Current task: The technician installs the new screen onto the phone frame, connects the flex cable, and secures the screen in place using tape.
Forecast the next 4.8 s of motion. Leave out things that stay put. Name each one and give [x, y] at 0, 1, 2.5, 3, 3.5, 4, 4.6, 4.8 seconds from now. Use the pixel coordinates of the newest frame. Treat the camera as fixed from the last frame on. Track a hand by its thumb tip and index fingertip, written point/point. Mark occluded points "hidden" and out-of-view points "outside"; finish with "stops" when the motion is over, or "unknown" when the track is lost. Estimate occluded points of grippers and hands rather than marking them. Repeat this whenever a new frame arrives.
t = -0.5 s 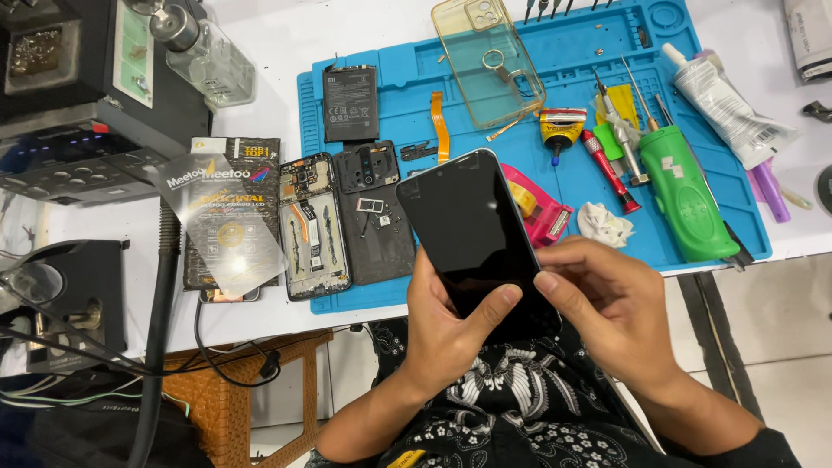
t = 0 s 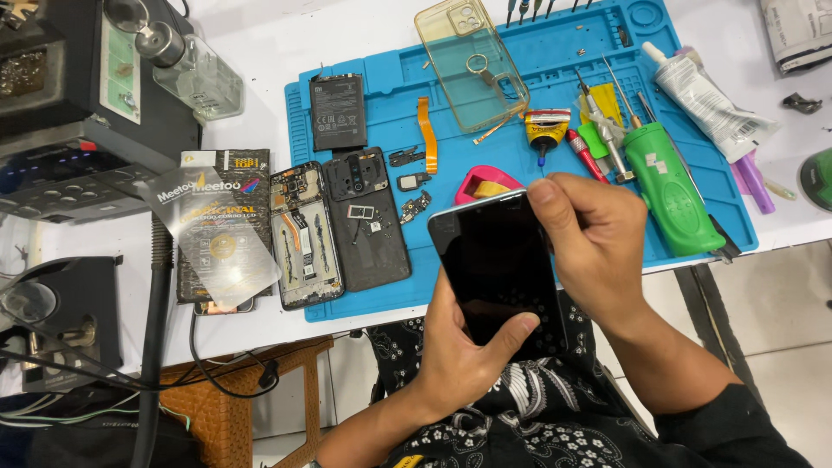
black-screen smartphone: [499, 276] [481, 270] [485, 271] [482, 272] [496, 280] [496, 280] [468, 267] [495, 282]
left hand: [531, 315]/[486, 242] [514, 305]/[472, 238] [518, 310]/[478, 242] [514, 312]/[476, 243] [525, 318]/[485, 244] [525, 317]/[485, 240] [501, 305]/[464, 241] [522, 322]/[489, 245]
right hand: [536, 182]/[571, 241] [522, 235]/[507, 210] [533, 225]/[512, 220] [526, 239]/[509, 223] [539, 199]/[563, 254] [541, 199]/[558, 250] [514, 262]/[500, 235] [539, 192]/[568, 256]

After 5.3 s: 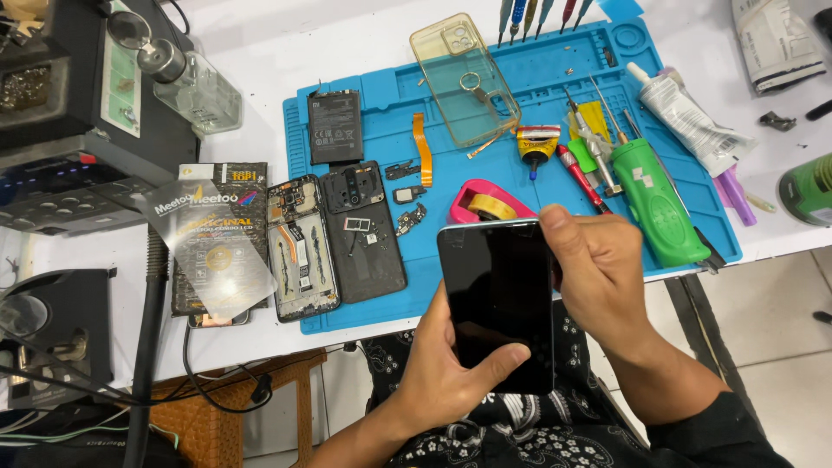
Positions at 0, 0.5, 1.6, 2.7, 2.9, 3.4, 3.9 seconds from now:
black-screen smartphone: [498, 307] [489, 300] [441, 265] [419, 253] stops
left hand: [525, 344]/[493, 258] [518, 338]/[480, 256] [469, 307]/[437, 238] [447, 291]/[413, 222] [449, 289]/[413, 229] stops
right hand: [551, 211]/[587, 279] [539, 219]/[574, 280] [576, 252]/[545, 243] [561, 259]/[554, 218] [559, 226]/[539, 211] [535, 233]/[542, 247] [564, 235]/[585, 236]

